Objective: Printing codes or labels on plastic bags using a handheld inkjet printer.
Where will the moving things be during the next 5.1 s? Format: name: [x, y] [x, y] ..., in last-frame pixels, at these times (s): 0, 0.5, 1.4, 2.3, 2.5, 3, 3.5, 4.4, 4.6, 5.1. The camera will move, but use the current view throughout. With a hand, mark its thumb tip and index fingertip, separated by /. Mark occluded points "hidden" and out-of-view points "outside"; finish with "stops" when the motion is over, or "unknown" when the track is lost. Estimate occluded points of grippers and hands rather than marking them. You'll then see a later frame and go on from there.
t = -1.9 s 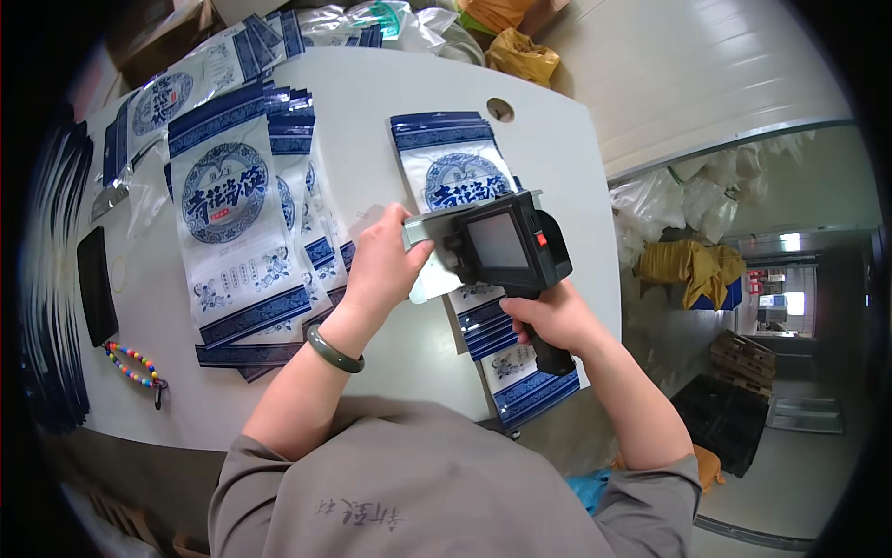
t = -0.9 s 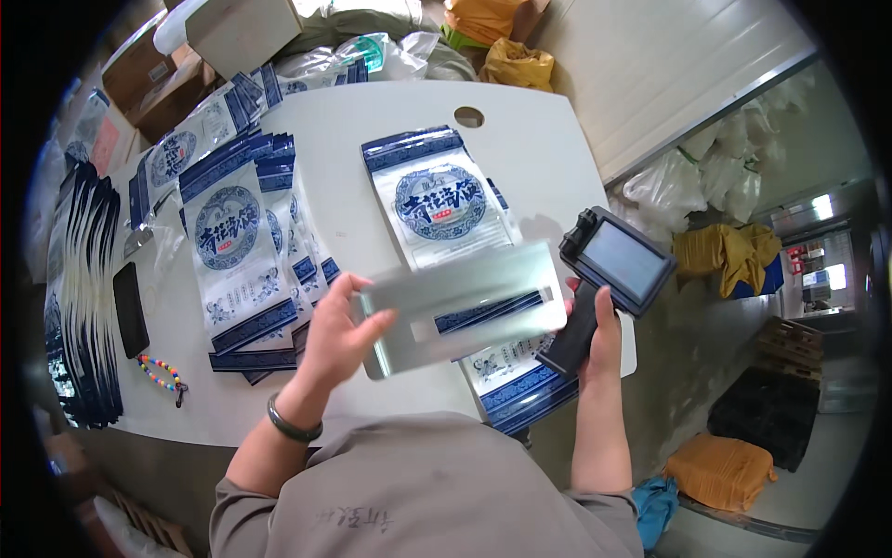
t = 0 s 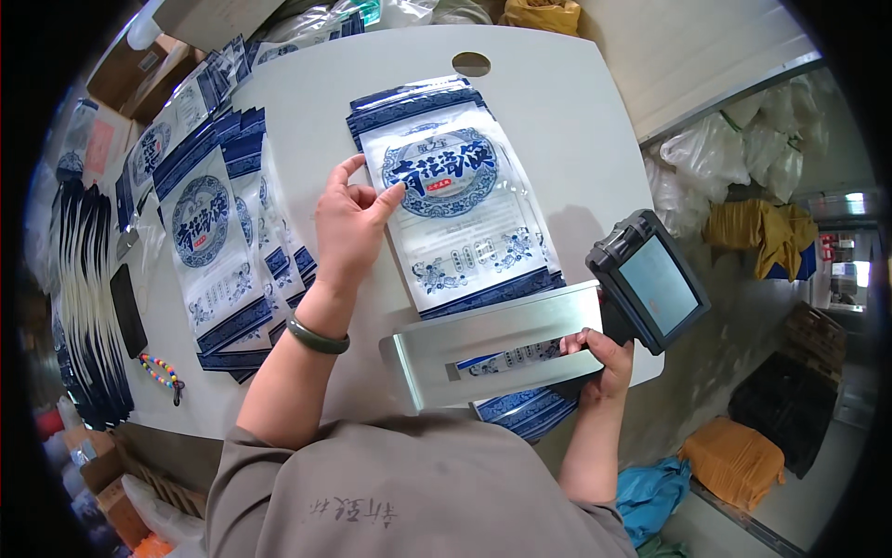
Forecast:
black handheld inkjet printer: [641, 293] [639, 290] [632, 293] [571, 277] [531, 275] [533, 251] [642, 276] [636, 303] [642, 302] [630, 301]
slotted metal guide plate: [502, 346] [496, 344] [458, 249] [455, 240] [443, 241] [446, 247] [487, 313] [505, 329] [512, 327] [495, 333]
blue and white plastic bag: [452, 199] [270, 222] [219, 254] [219, 254] [219, 254] [219, 254] [219, 254] [219, 254] [219, 254] hidden
blue and white plastic bag: hidden [456, 188] [456, 188] [456, 188] [456, 188] [456, 188] [456, 188] [444, 199] [438, 196] [205, 248]
left hand: [402, 187]/[370, 165] [205, 217]/[185, 182] [386, 262]/[385, 246] [404, 236]/[391, 227] [409, 237]/[396, 224] [411, 235]/[397, 223] [417, 300]/[411, 287] [389, 174]/[377, 186] [378, 180]/[360, 196] [159, 241]/[149, 231]
right hand: [590, 337]/[591, 297] [592, 334]/[592, 294] [624, 307]/[592, 287] [535, 335]/[534, 315] [502, 340]/[503, 316] [512, 302]/[520, 299] [629, 304]/[598, 287] [586, 342]/[584, 317] [591, 341]/[590, 318] [584, 342]/[582, 317]

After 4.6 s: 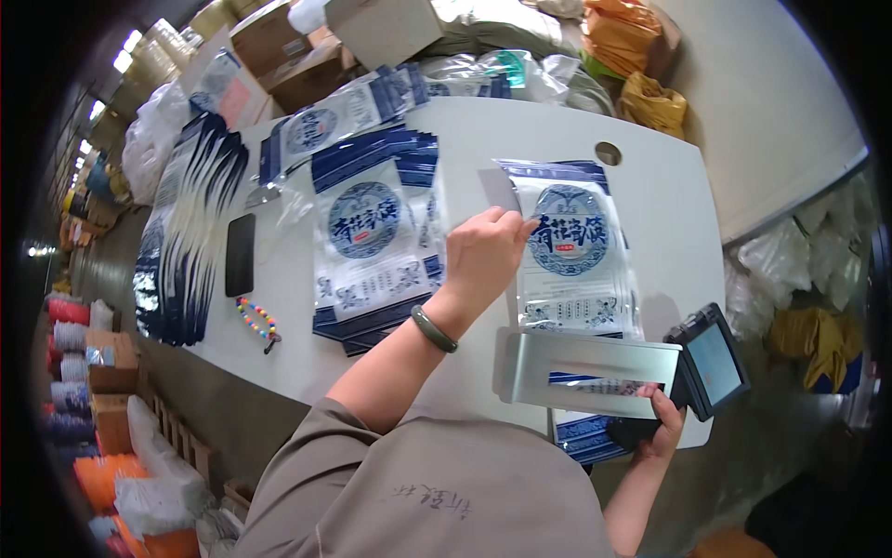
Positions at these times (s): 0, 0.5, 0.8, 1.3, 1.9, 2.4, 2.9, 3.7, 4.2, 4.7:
black handheld inkjet printer: [701, 368] [692, 366] [698, 372] [696, 373] [694, 372] [679, 353] [664, 310] [610, 293] [697, 329] [682, 358]
slotted metal guide plate: [595, 374] [582, 374] [587, 379] [588, 374] [567, 276] [567, 279] [563, 278] [544, 280] [576, 341] [573, 373]
blue and white plastic bag: [571, 251] [347, 234] [365, 234] stops
left hand: [529, 227]/[510, 235] [299, 210]/[289, 197] [440, 255]/[434, 218] [520, 343]/[521, 321] [513, 265]/[505, 267] [515, 267]/[502, 257] [519, 270]/[505, 263] [520, 270]/[506, 262] [513, 318]/[505, 315] [531, 228]/[502, 238]
right hand: [655, 395]/[657, 377] [651, 394]/[652, 374] [653, 397]/[655, 375] [653, 395]/[653, 375] [670, 383]/[657, 361] [648, 380]/[643, 357] [630, 344]/[628, 333] [596, 335]/[604, 325] [679, 340]/[663, 338] [638, 385]/[637, 366]

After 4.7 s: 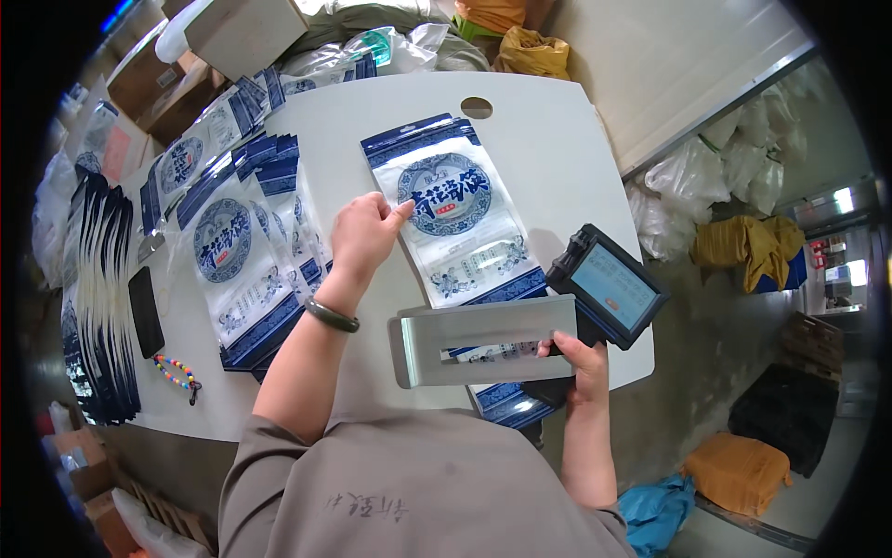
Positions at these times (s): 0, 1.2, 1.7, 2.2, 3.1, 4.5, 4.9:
black handheld inkjet printer: [602, 299] [605, 297] [609, 303] [599, 298] [502, 265] [610, 308] [611, 305]
slotted metal guide plate: [488, 342] [487, 345] [462, 272] [459, 250] [427, 261] [486, 339] [490, 340]
blue and white plastic bag: [457, 220] [255, 256] stops
left hand: [408, 204]/[382, 222] [227, 249]/[218, 224] [399, 279]/[395, 271] [404, 251]/[392, 248] [413, 251]/[398, 244] [406, 199]/[399, 221] [409, 203]/[390, 214]
right hand: [560, 338]/[555, 317] [565, 337]/[558, 314] [597, 318]/[571, 304] [576, 326]/[556, 308] [498, 314]/[503, 306] [570, 345]/[565, 318] [570, 344]/[566, 318]

